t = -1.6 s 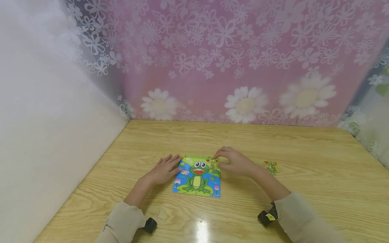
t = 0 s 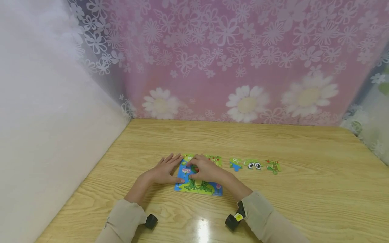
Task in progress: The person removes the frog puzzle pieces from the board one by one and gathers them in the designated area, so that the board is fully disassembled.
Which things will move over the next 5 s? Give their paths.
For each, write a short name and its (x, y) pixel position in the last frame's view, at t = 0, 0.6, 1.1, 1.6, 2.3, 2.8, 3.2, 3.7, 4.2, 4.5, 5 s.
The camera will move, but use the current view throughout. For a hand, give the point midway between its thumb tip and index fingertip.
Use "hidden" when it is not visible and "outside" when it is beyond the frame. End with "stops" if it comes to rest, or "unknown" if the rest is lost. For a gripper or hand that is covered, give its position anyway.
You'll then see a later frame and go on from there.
blue puzzle piece with pink lotus blossom: (187, 171) (188, 170) (188, 170) (193, 169) (216, 168) (229, 169) (237, 173) (238, 176) stops
right hand: (191, 171) (191, 170) (191, 170) (196, 168) (220, 167) (234, 168) (242, 173) (242, 180) stops

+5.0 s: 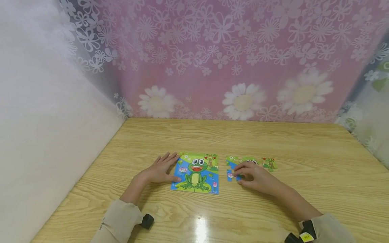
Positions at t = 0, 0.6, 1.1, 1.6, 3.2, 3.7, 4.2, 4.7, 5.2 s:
puzzle piece with frog's red mouth: (196, 171) (196, 171) (196, 171) (197, 171) (200, 167) (219, 166) (236, 168) (250, 173) (254, 176)
right hand: (239, 179) (239, 178) (222, 171) (202, 171) (204, 168) (222, 167) (240, 169) (254, 174) (258, 177)

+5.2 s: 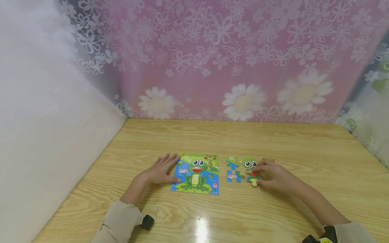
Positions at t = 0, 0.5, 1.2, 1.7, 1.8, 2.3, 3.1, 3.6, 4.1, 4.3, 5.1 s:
right hand: (258, 178) (258, 178) (257, 179) (257, 179) (257, 179) (257, 180) (251, 174) (220, 171) (213, 173) (212, 173) (215, 170)

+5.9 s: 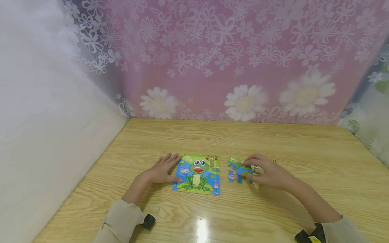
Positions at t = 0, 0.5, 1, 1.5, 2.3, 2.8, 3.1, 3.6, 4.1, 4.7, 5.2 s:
blue and green pond puzzle piece: (245, 170) (264, 173) (275, 180) stops
right hand: (248, 171) (268, 175) (279, 183) (280, 186) (279, 186) (279, 186) (278, 184) (253, 175) (217, 171) (189, 177) (188, 182)

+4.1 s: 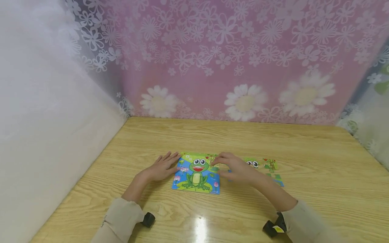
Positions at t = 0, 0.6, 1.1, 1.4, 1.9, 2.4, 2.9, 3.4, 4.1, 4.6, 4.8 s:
corner puzzle piece with pink lotus bud: (179, 183) (179, 183) (180, 182) (179, 183) (180, 182) (181, 180) (190, 180) (212, 182) (235, 191) stops
right hand: (218, 169) (191, 175) (189, 180) (189, 178) (190, 177) (190, 176) (198, 176) (219, 178) (241, 187) (242, 189) (242, 190)

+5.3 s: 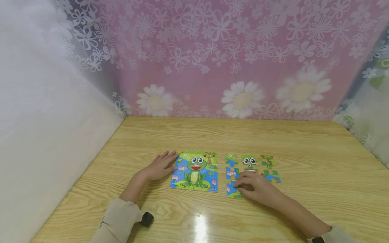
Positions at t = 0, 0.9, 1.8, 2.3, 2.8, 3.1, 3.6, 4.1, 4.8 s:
puzzle piece with frog's belly and legs: (194, 182) (194, 182) (193, 182) (193, 181) (192, 179) (195, 177) (213, 180) (235, 184) (252, 191)
right hand: (240, 188) (233, 183) (201, 180) (201, 179) (202, 176) (205, 175) (224, 178) (243, 182) (262, 189)

